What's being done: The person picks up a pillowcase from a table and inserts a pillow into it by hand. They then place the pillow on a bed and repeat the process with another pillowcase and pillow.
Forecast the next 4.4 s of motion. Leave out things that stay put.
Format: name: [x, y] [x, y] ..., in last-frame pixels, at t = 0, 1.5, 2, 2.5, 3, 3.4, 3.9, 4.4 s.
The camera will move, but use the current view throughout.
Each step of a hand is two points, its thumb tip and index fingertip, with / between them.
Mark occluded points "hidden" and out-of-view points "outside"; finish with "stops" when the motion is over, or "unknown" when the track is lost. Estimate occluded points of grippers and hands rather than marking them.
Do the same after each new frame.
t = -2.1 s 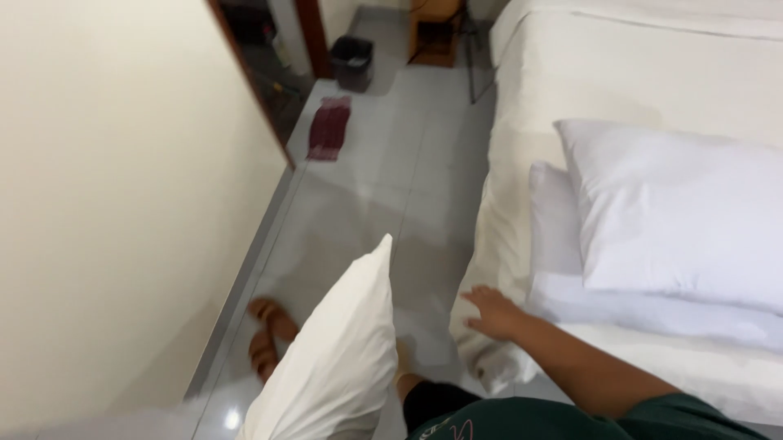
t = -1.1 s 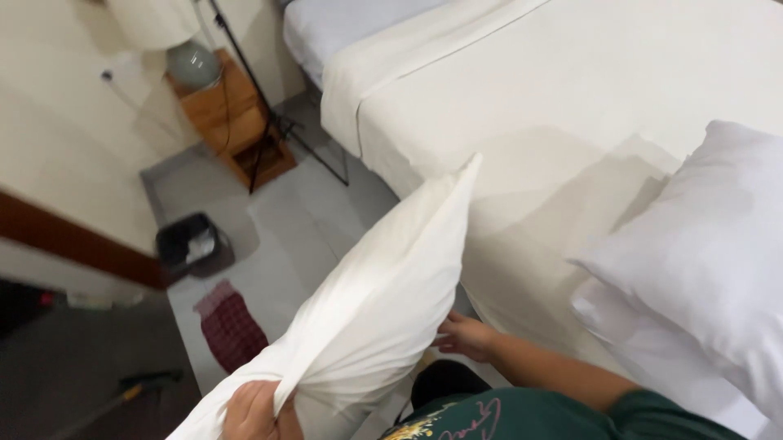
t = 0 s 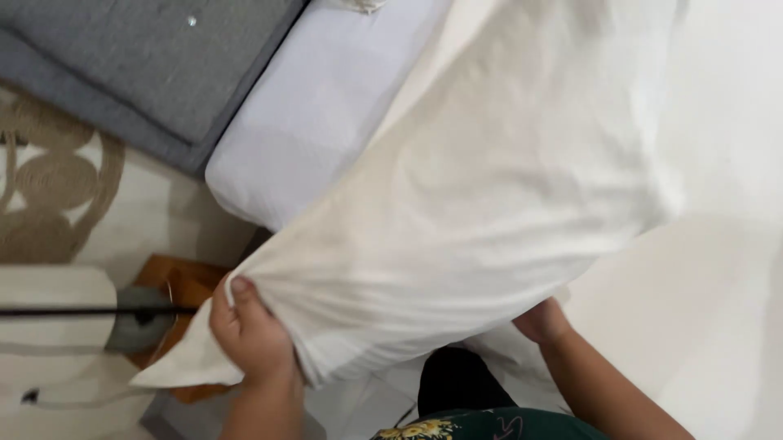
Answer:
cream pillow: [471, 196] [281, 2] outside [279, 7] [262, 1] outside stops
left hand: [237, 279]/[256, 267] [241, 51]/[239, 65] [214, 130]/[195, 121] [186, 102]/[173, 103] [161, 114]/[151, 84] [365, 264]/[364, 233] [442, 287]/[442, 234] [370, 353]/[347, 302]
right hand: [533, 276]/[499, 248] [394, 157]/[408, 156] [343, 216]/[381, 191] [357, 207]/[365, 210] [357, 226]/[363, 228] [393, 272]/[400, 226] [554, 274]/[582, 221] [708, 226]/outside

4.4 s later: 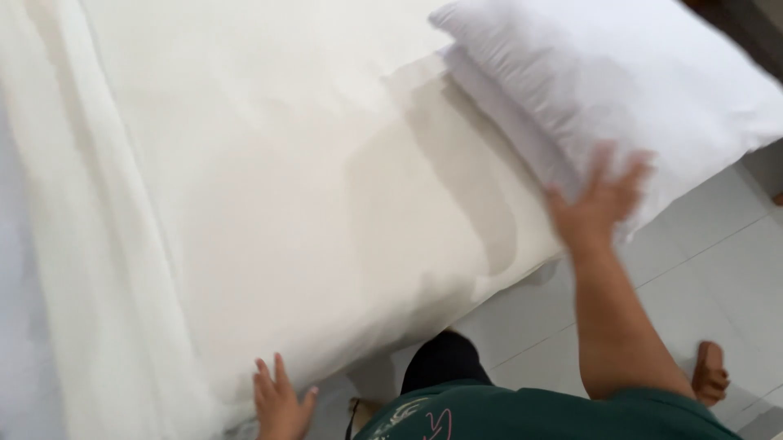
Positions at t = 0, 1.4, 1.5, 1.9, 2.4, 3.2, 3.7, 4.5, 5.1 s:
white pillow: [612, 86] [347, 219] [332, 230] [329, 215] [217, 142] [181, 143] [162, 123] [157, 115] [147, 95]
left hand: [312, 388]/[274, 353] [123, 347]/[138, 336] [141, 350]/[164, 336] [191, 322]/[189, 307] [130, 277]/[131, 266] [106, 226]/[96, 222] [103, 221]/[87, 214] [81, 210]/[87, 208] [128, 201]/[103, 183]
right hand: [549, 190]/[610, 149] [504, 179]/[500, 168] [476, 180]/[472, 169] [431, 144]/[441, 127] [328, 28]/[322, 2] [281, 129]/[293, 135] [260, 124]/[284, 113] [211, 249]/[237, 201] [258, 278]/[254, 256]

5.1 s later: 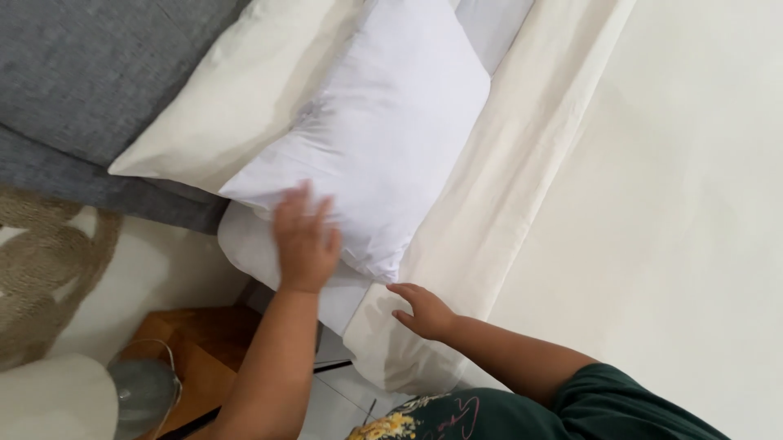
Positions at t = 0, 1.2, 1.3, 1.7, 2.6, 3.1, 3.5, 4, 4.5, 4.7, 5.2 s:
left hand: [321, 219]/[307, 197] [646, 265]/[645, 245] [677, 244]/[673, 219] [771, 162]/[697, 164] outside outside outside outside outside outside outside
right hand: [398, 314]/[391, 288] [758, 331]/[754, 306] [767, 324]/[768, 299] outside outside outside outside outside outside outside outside

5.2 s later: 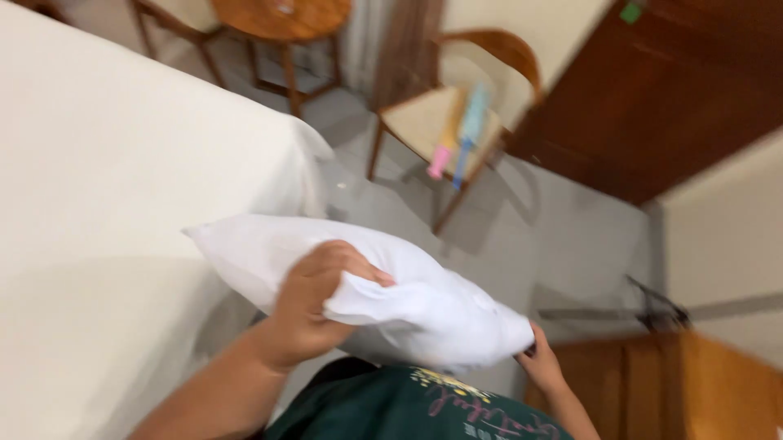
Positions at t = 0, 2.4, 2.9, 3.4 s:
white pillow: [379, 287] outside outside outside
right hand: [512, 359]/[526, 329] outside outside outside

